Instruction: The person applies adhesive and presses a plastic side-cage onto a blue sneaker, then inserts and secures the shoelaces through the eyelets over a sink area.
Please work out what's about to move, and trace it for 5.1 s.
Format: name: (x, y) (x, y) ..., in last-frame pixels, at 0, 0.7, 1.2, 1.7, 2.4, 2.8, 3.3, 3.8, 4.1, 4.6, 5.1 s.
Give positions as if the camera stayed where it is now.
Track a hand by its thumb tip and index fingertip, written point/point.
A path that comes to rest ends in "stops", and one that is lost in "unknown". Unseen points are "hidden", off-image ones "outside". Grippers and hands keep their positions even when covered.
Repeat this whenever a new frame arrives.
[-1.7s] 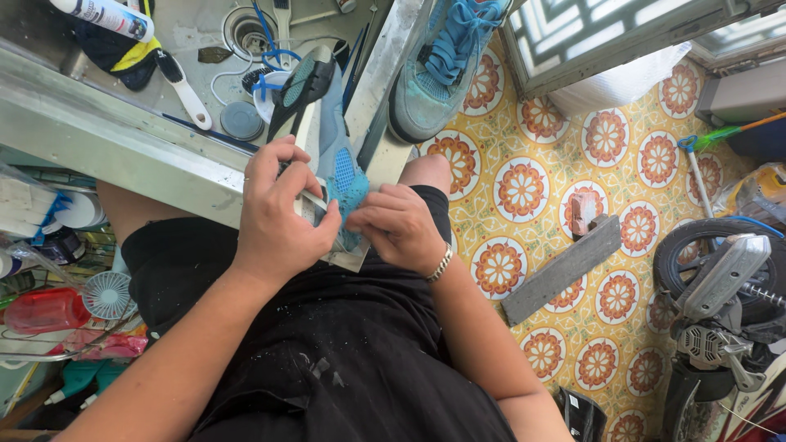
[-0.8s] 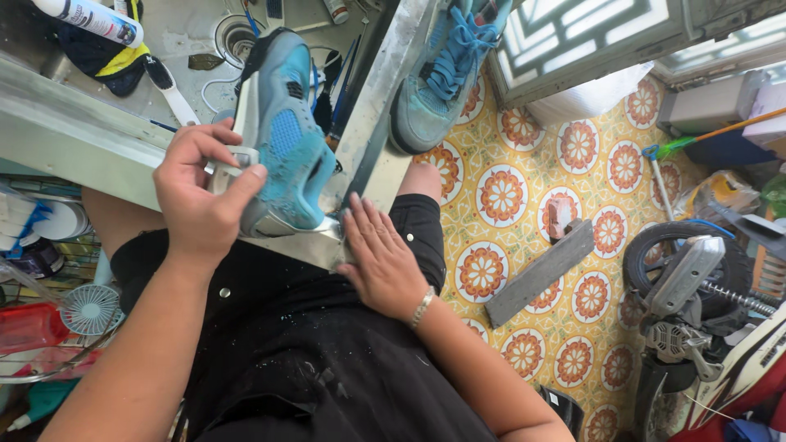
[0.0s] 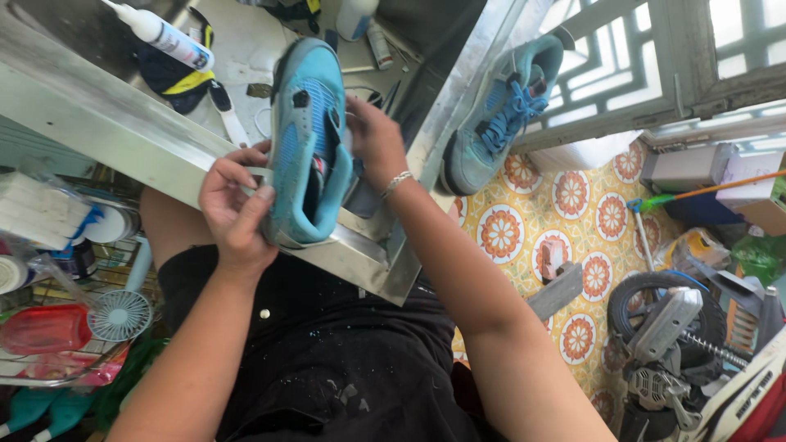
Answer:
blue sneaker without laces: (307, 145) (357, 99) (364, 75) (343, 67) (318, 92) (302, 127) (269, 116) stops
left hand: (268, 188)/(248, 182) (351, 148)/(340, 118) (399, 155)/(340, 94) (284, 89)/(275, 78) (298, 89)/(289, 19) (335, 110)/(309, 89) (324, 118)/(310, 110) (315, 117)/(312, 101) (319, 116)/(316, 111) (295, 138)/(310, 111) (304, 125)/(311, 113)
right hand: (344, 124)/(343, 91) (385, 127)/(358, 108) (361, 109)/(336, 94) (317, 111)/(378, 66) (351, 92)/(332, 100) (377, 67)/(326, 82) (338, 102)/(338, 109) (338, 103)/(354, 119) (337, 105)/(357, 120) stops

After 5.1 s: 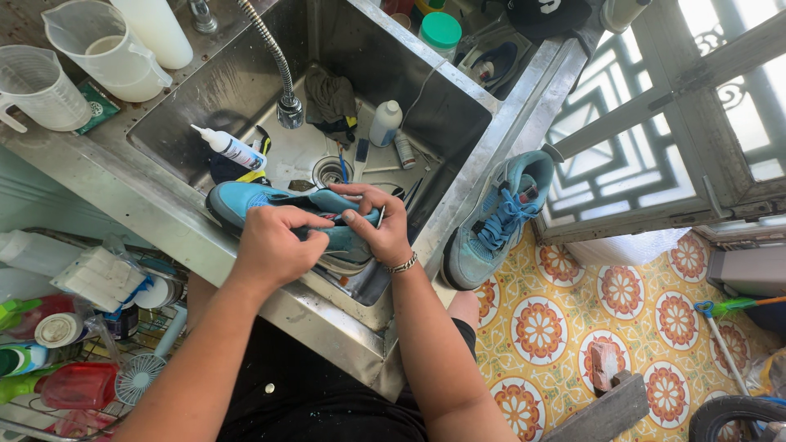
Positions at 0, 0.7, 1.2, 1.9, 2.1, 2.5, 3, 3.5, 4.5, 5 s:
left hand: (319, 227)/(326, 218) (340, 228)/(330, 217) (334, 232)/(327, 220) (315, 227)/(329, 219) (321, 223)/(329, 221) (312, 220)/(325, 221) (331, 231)/(328, 220) (330, 229)/(329, 219) (338, 235)/(330, 226) (321, 235)/(330, 218)

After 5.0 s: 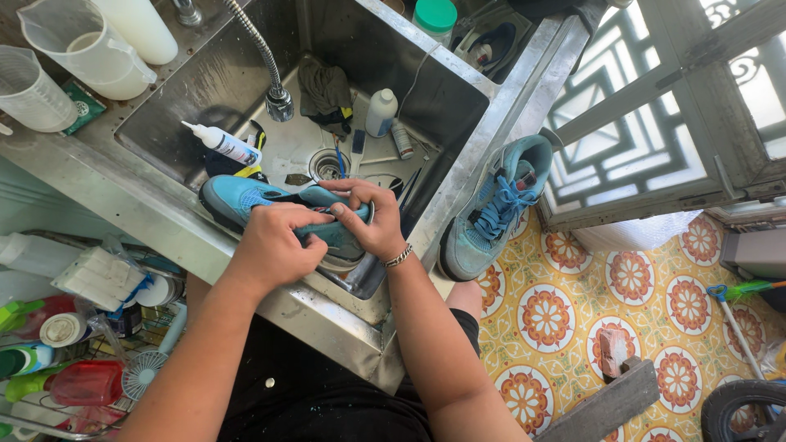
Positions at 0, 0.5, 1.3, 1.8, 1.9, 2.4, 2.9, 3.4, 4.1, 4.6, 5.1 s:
left hand: (318, 234)/(327, 217) (339, 241)/(330, 223) (345, 238)/(335, 225) (352, 235)/(337, 227) (351, 232)/(336, 227) (348, 231)/(337, 225) (347, 235)/(335, 227) (352, 239)/(340, 225) (365, 234)/(349, 232) (359, 238)/(350, 233) (361, 240)/(350, 232)
right hand: (335, 206)/(361, 214) (337, 205)/(360, 214) (354, 196)/(349, 209) (352, 196)/(342, 206) (352, 196)/(340, 203) (350, 196)/(349, 208) (349, 198)/(351, 213) (358, 194)/(356, 216) (380, 191)/(363, 217) stops

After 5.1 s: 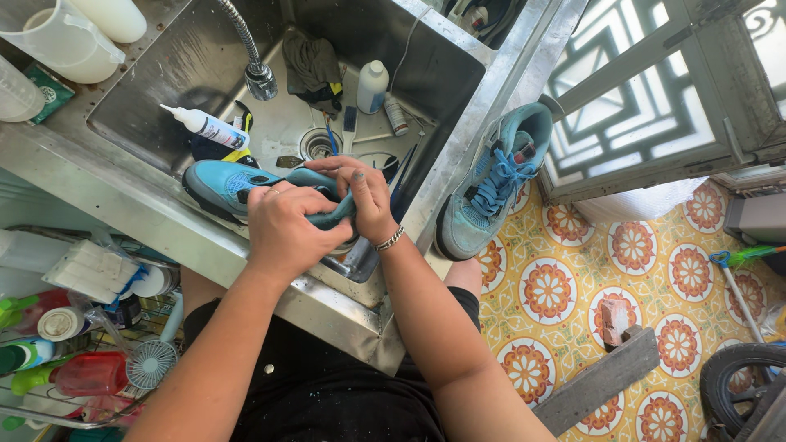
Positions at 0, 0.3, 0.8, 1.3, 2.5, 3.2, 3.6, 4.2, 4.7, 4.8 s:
blue sneaker without laces: (271, 199) (270, 198) (269, 198) (267, 197) (274, 199) (279, 199) (320, 221) (317, 212) stops
left hand: (348, 223)/(336, 215) (341, 231)/(336, 217) (342, 233)/(335, 220) (344, 225)/(331, 219) (351, 211)/(330, 217) (352, 212)/(335, 219) (323, 239)/(318, 233) (352, 271)/(326, 267) (333, 274)/(326, 274) (330, 276)/(329, 273)
right hand: (360, 167)/(349, 200) (356, 170)/(347, 202) (352, 172)/(348, 204) (349, 172)/(346, 202) (363, 169)/(349, 200) (376, 176)/(350, 204) (396, 227)/(341, 234) (353, 258)/(347, 255) stops

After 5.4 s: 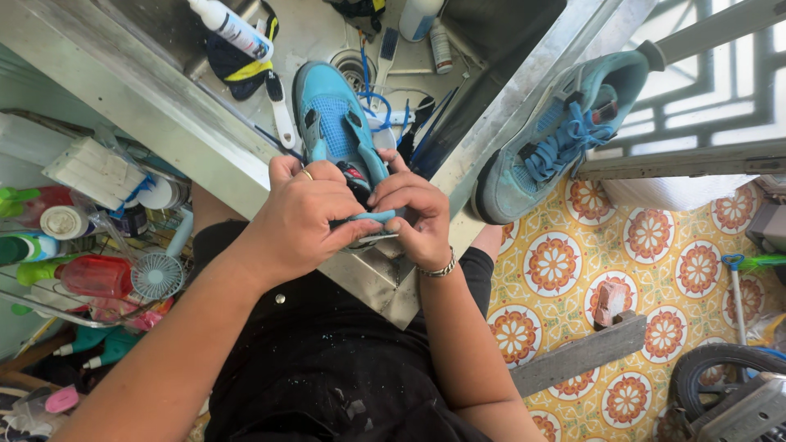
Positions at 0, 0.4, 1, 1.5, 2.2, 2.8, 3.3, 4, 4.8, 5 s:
blue sneaker without laces: (340, 150) (343, 147) (341, 148) (343, 148) (341, 148) (342, 149) (343, 151) (350, 156) (298, 65) (305, 45)
left hand: (373, 228)/(359, 226) (357, 233)/(366, 217) (365, 229)/(365, 221) (353, 228)/(365, 217) (355, 233)/(364, 218) (351, 233)/(365, 217) (344, 240)/(364, 221) (354, 215)/(385, 179) (298, 94)/(269, 45) (304, 82)/(252, 7)
right hand: (387, 223)/(379, 215) (381, 241)/(383, 213) (383, 233)/(385, 208) (380, 236)/(382, 211) (379, 237)/(381, 212) (379, 238)/(381, 212) (391, 230)/(380, 211) (378, 211)/(383, 179) (377, 142)/(372, 114) (366, 126)/(361, 100)

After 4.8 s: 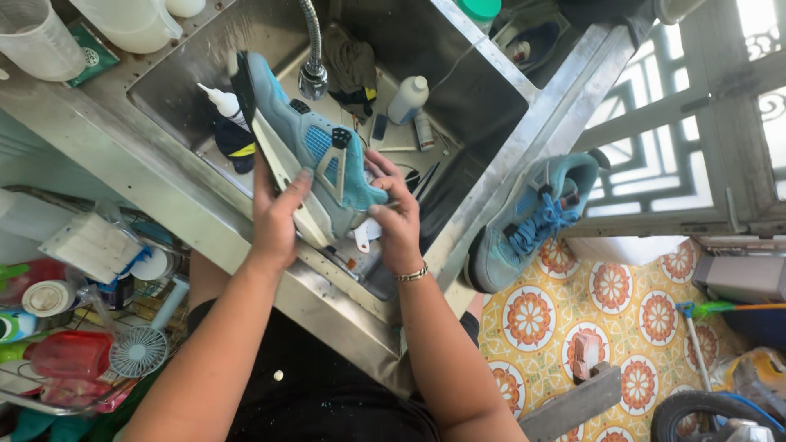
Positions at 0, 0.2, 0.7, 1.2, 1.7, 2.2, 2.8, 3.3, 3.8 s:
blue sneaker without laces: (307, 150) (310, 131) (330, 129) stops
left hand: (307, 174)/(278, 130) (312, 164)/(267, 101) (326, 158)/(287, 90) (324, 151)/(288, 87) (324, 154)/(288, 95) (327, 153)/(286, 95) (329, 154)/(285, 96) (329, 155)/(286, 101) (333, 155)/(288, 102)
right hand: (377, 214)/(371, 189) (362, 195)/(357, 173) (363, 204)/(351, 182) (362, 203)/(351, 178) (361, 202)/(354, 180) (362, 205)/(355, 181) (357, 203)/(353, 174) stops

